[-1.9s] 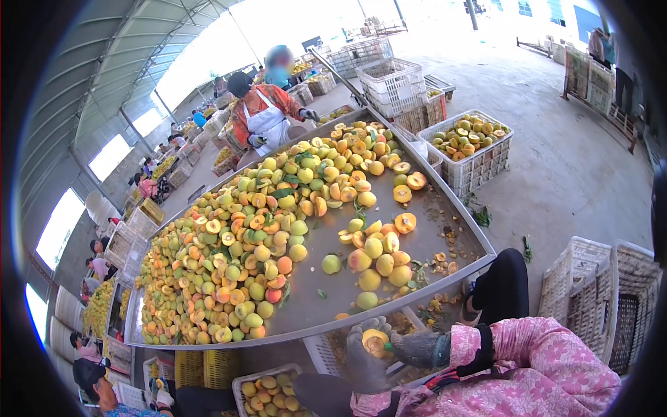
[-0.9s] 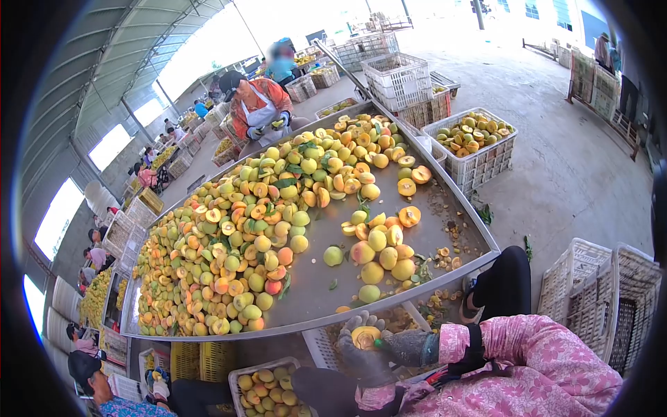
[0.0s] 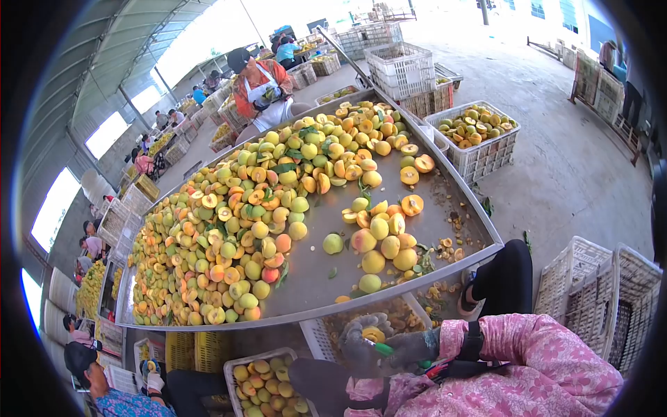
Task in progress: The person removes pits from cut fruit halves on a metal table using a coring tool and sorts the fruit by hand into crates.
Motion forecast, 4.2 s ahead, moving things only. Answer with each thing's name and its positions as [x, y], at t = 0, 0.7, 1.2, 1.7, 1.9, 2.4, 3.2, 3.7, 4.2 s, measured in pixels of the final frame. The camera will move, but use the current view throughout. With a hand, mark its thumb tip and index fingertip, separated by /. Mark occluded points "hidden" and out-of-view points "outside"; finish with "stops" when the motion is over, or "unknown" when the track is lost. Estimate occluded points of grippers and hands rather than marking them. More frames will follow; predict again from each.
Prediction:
green-handled coring tool: [381, 348] [403, 330] [397, 335] [393, 349] [390, 354] [371, 363] [385, 350] [401, 348] [420, 338]
yellow peach half: [372, 336] [352, 339] [332, 356] [330, 356] [338, 360] [351, 360] [308, 400] hidden hidden
left hand: [358, 322]/[370, 319] [329, 337]/[345, 318] [322, 348]/[334, 335] [312, 358]/[338, 336] [316, 352]/[341, 335] [331, 351]/[348, 339] [293, 396]/[297, 387] outside [248, 404]/[240, 408]
right hand: [386, 364]/[382, 363] [407, 342]/[398, 345] [400, 346]/[404, 344] [395, 351]/[390, 351] [392, 362]/[388, 361] [385, 363]/[373, 356] [390, 362]/[386, 357] [401, 359]/[405, 357] [417, 343]/[418, 343]

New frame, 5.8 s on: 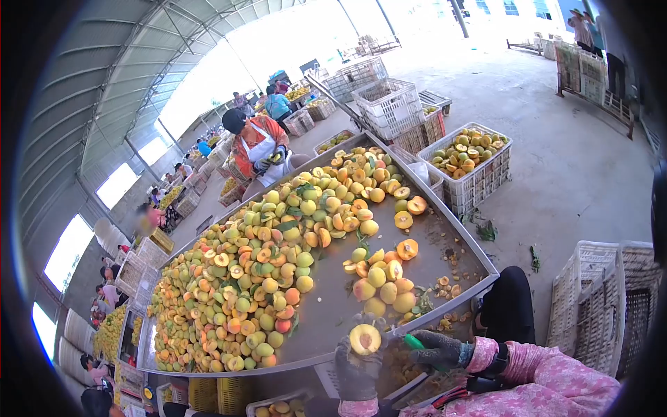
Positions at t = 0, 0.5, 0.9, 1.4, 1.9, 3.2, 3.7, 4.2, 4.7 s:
green-handled coring tool: [411, 340] [411, 348] [411, 355] [411, 361] [403, 363] [401, 375] [396, 376] [395, 377] [406, 381]
green-skinned peach half: [365, 339] [374, 347] [380, 353] [388, 359] [386, 361] [388, 370] [386, 368] [385, 367] [395, 375]

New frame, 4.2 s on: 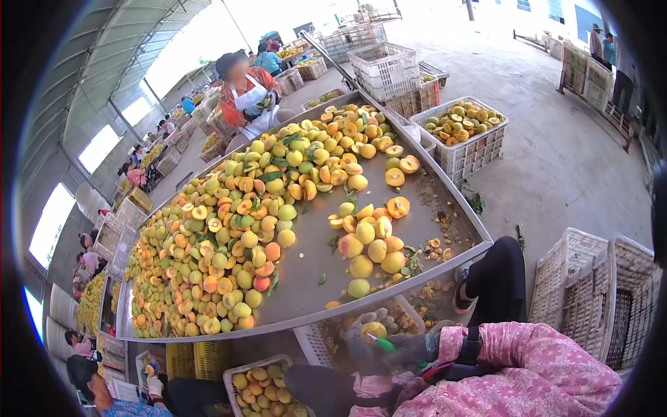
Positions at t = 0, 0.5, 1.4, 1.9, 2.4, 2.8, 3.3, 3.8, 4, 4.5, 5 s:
green-handled coring tool: [384, 343] [393, 348] [397, 332] [392, 337] [383, 352] [389, 359] [402, 341] [409, 336] [418, 334] [422, 327] [403, 318]
green-skinned peach half: [373, 332] [383, 340] [366, 336] [357, 346] [364, 345] [377, 347] hidden hidden hidden hidden hidden
yellow-skinned peach half: [361, 266] [361, 266] [361, 266] [361, 266] [361, 266] [361, 266] [361, 266] [361, 266] [361, 266] [357, 258] [340, 311]
left hand: [358, 321]/[370, 316] [396, 338]/[393, 328] [344, 331]/[362, 318] [337, 340]/[351, 326] [346, 334]/[357, 326] [362, 334]/[375, 327] [242, 386]/[241, 380] [262, 368]/[253, 366] [253, 337]/[250, 334] [368, 258]/[358, 246] [316, 302]/[336, 286]
right hand: [385, 357]/[378, 355] [385, 347]/[375, 357] [396, 349]/[391, 346] [399, 351]/[395, 342] [390, 366]/[385, 354] [395, 374]/[389, 370] [406, 356]/[410, 354] [408, 344]/[409, 344] [416, 329]/[416, 337] [423, 328]/[421, 332] [410, 329]/[399, 323]

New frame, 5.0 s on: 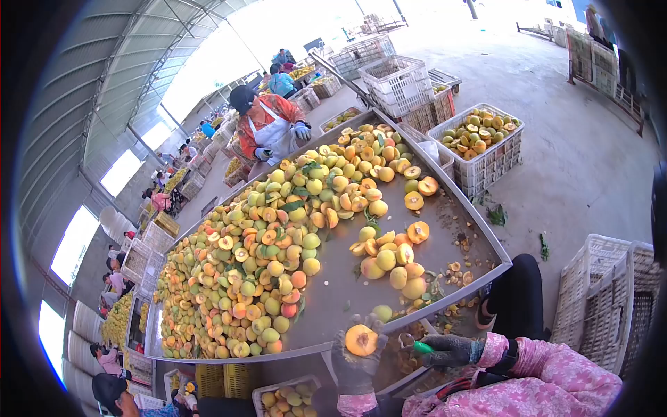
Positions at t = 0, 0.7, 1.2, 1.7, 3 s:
green-handled coring tool: [420, 346] [402, 356] [404, 362] [400, 367] [406, 366]
yellow-skinned peach half: [361, 340] [383, 354] [389, 358] [388, 364] [393, 363]
left hand: [337, 334]/[356, 318] [358, 347]/[376, 330] [387, 347]/[394, 338] [384, 352]/[393, 346] [379, 357]/[387, 352]
right hand: [426, 357]/[416, 350] [404, 368]/[395, 343] [405, 368]/[406, 366] [407, 374]/[410, 370] [413, 372]/[403, 378]

